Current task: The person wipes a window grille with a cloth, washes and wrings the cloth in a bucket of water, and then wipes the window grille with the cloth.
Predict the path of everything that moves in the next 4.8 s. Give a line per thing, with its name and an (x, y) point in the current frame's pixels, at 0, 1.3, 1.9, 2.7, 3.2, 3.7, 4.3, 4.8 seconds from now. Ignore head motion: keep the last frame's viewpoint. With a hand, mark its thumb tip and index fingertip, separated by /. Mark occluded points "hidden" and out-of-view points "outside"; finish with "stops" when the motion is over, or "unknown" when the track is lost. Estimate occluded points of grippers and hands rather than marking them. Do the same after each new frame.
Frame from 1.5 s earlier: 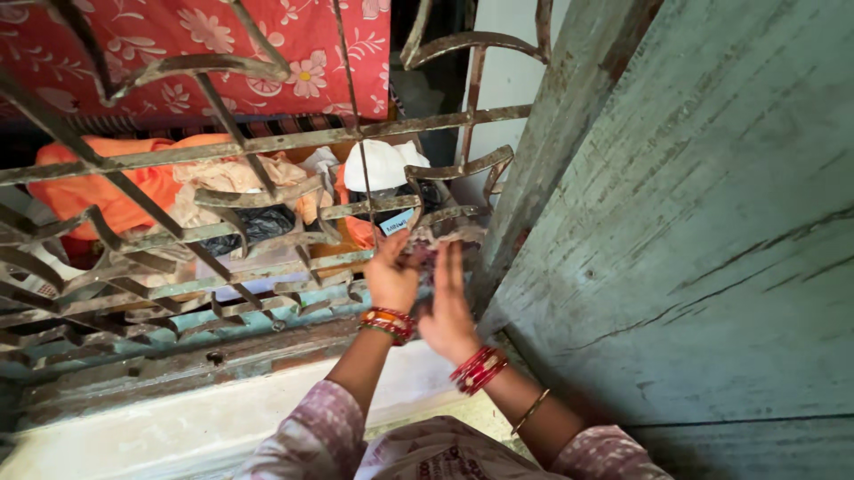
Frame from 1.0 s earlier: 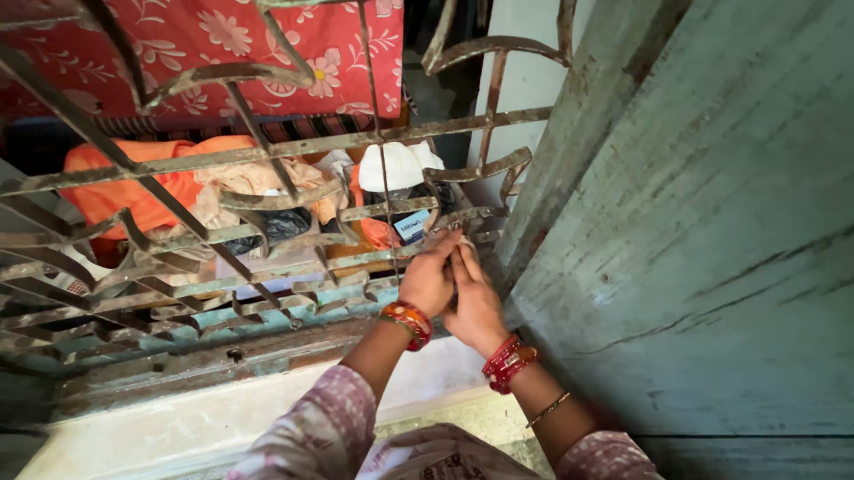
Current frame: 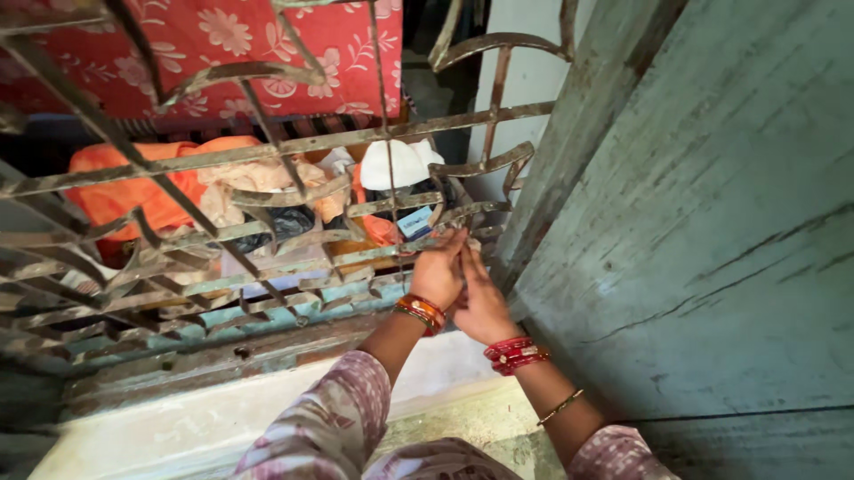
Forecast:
patterned purple and grey cloth: (460, 240) (487, 227) (489, 226) (408, 183) (395, 261) (439, 258) (448, 252) (490, 257)
left hand: (453, 257)/(461, 229) (482, 265)/(489, 225) (489, 254)/(502, 226) (416, 223)/(427, 180) (404, 284)/(418, 266) (436, 284)/(450, 261) (445, 268)/(449, 249) (481, 261)/(486, 251)
right hand: (442, 299)/(466, 237) (458, 294)/(480, 245) (464, 298)/(495, 250) (415, 284)/(431, 204) (403, 340)/(416, 272) (428, 324)/(459, 265) (436, 309)/(444, 250) (464, 323)/(491, 265)

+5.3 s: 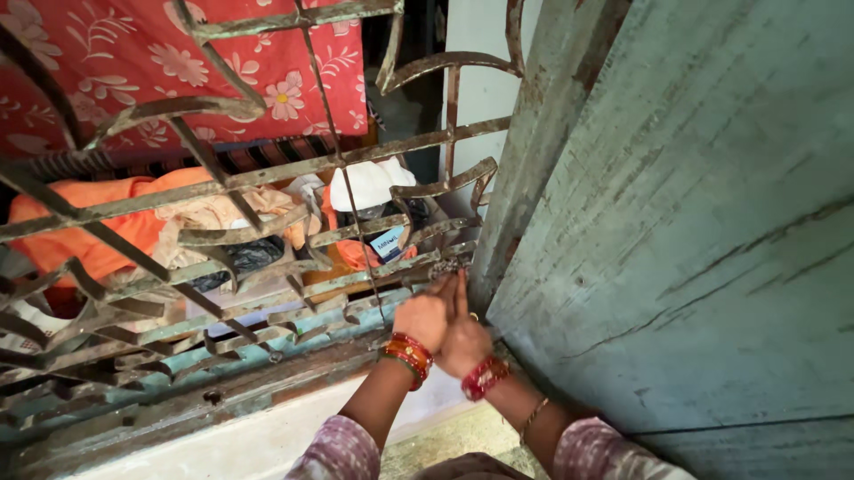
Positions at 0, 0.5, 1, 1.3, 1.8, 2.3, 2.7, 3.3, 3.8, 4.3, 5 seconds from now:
patterned purple and grey cloth: (446, 271) (454, 264) (457, 266) (460, 265) (458, 263) (442, 284) (430, 300) (392, 264) (390, 258) (395, 282) (349, 283)
left hand: (446, 302)/(455, 273) (451, 308)/(460, 263) (457, 291)/(461, 268) (455, 283)/(451, 278) (462, 288)/(472, 261) (453, 285)/(455, 277) (411, 314)/(414, 311) (397, 296)/(397, 273) (401, 286)/(398, 284) (379, 322)/(381, 317) (326, 305)/(328, 295)
right hand: (427, 344)/(448, 279) (427, 326)/(476, 273) (430, 338)/(447, 294) (441, 343)/(459, 287) (432, 334)/(441, 303) (421, 329)/(432, 296) (416, 360)/(416, 317) (395, 326)/(384, 281) (386, 323)/(375, 282) (400, 344)/(391, 302) (344, 364)/(326, 288)

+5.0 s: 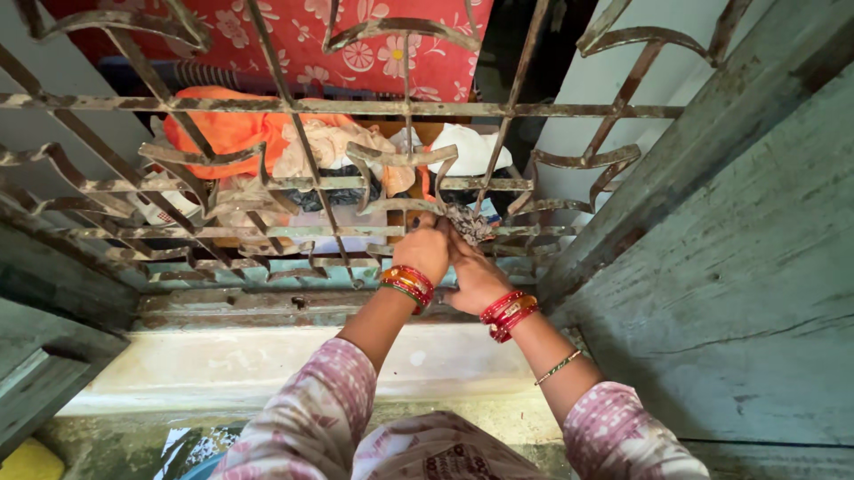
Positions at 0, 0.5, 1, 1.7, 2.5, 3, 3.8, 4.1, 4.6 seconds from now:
patterned purple and grey cloth: (464, 224) (460, 228) (471, 229) (466, 216) (471, 161) (495, 143) (495, 97) (470, 120) (472, 113)
left hand: (439, 239)/(439, 232) (428, 238)/(424, 233) (436, 261)/(442, 222) (439, 238)/(437, 231) (462, 191)/(471, 154) (476, 170)/(491, 127) (452, 148)/(432, 75) (457, 191)/(474, 113) (452, 181)/(454, 91)
right hand: (444, 294)/(445, 223) (442, 297)/(443, 227) (452, 286)/(448, 233) (452, 284)/(454, 216) (435, 244)/(454, 177) (439, 238)/(468, 165) (461, 194)/(478, 114) (467, 199)/(477, 112) (459, 209)/(480, 106)

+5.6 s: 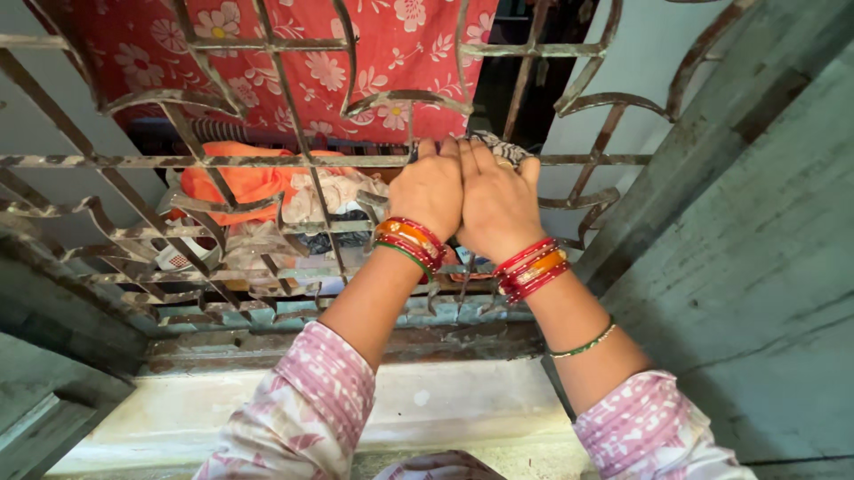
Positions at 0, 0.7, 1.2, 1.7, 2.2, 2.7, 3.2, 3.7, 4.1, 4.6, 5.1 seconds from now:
patterned purple and grey cloth: (480, 151) (485, 158) (439, 90) (421, 112) (423, 98) (434, 96) (411, 91) (391, 103) (391, 82) (380, 100) (378, 111)
left hand: (450, 170)/(447, 144) (455, 171)/(450, 157) (419, 119)/(434, 65) (473, 177)/(445, 88) (444, 166)/(452, 92) (466, 120)/(466, 84) (408, 130)/(403, 86) (378, 164)/(385, 113) (368, 149)/(368, 98) (384, 184)/(377, 112) (425, 135)/(429, 81)
right hand: (460, 214)/(460, 143) (461, 225)/(471, 146) (421, 185)/(452, 81) (474, 185)/(492, 125) (461, 193)/(476, 115) (469, 195)/(470, 116) (415, 209)/(424, 111) (411, 227)/(414, 125) (377, 191)/(377, 99) (404, 191)/(386, 113) (443, 160)/(440, 95)

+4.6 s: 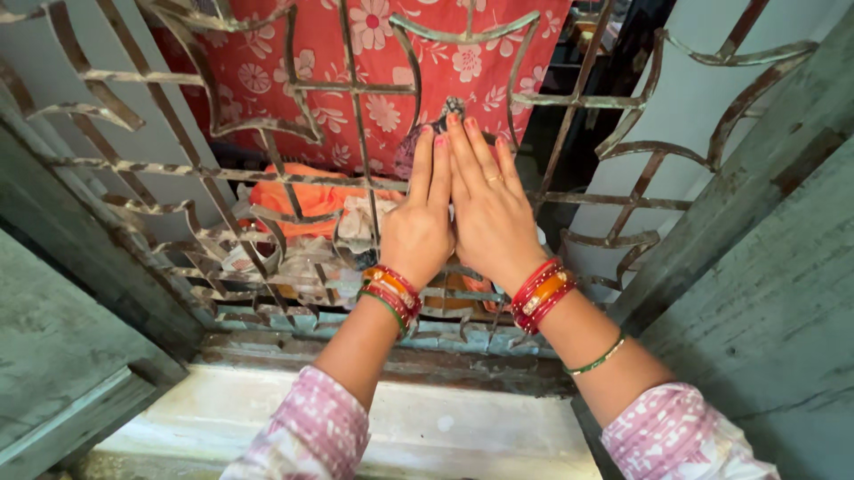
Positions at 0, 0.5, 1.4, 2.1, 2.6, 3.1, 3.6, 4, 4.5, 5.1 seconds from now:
patterned purple and grey cloth: (443, 127) (440, 135) (461, 132) (465, 127) (584, 20) (486, 22) outside (492, 22) (482, 27) (517, 27)
left hand: (439, 198)/(439, 136) (479, 159)/(487, 113) (493, 153)/(497, 132) (488, 156)/(487, 137) (530, 58)/outside (507, 87)/outside (487, 41)/outside (481, 74)/(493, 14) (474, 74)/(493, 17) (442, 43)/(456, 5)
right hand: (456, 206)/(447, 137) (493, 181)/(496, 125) (489, 229)/(513, 157) (475, 219)/(502, 157) (532, 127)/(601, 19) (521, 113)/(557, 5) (485, 96)/(494, 23) (484, 133)/(510, 25) (500, 87)/(499, 27) (477, 82)/(463, 41)

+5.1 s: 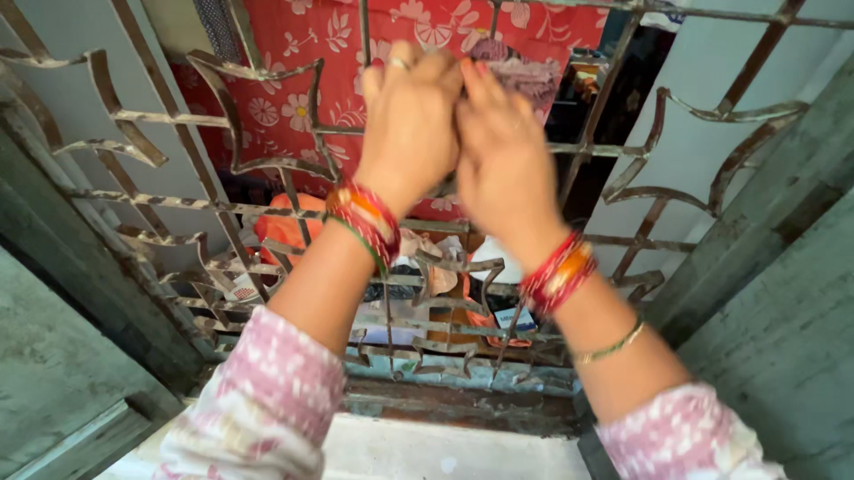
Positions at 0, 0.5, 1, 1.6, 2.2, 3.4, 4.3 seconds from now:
patterned purple and grey cloth: (514, 80) (510, 72) (487, 89) (456, 115) (488, 80) (513, 45) (415, 121)
left hand: (445, 92)/(458, 59) (441, 113)/(445, 78) (460, 144)/(455, 81) (439, 101)/(451, 86) (449, 122)/(474, 63) (477, 36)/(473, 29) (435, 195)/(447, 162)
right hand: (477, 128)/(464, 92) (451, 183)/(458, 116) (484, 154)/(522, 67) (475, 97)/(492, 107) (486, 111)/(492, 98) (502, 34)/(515, 16) (459, 210)/(455, 154)

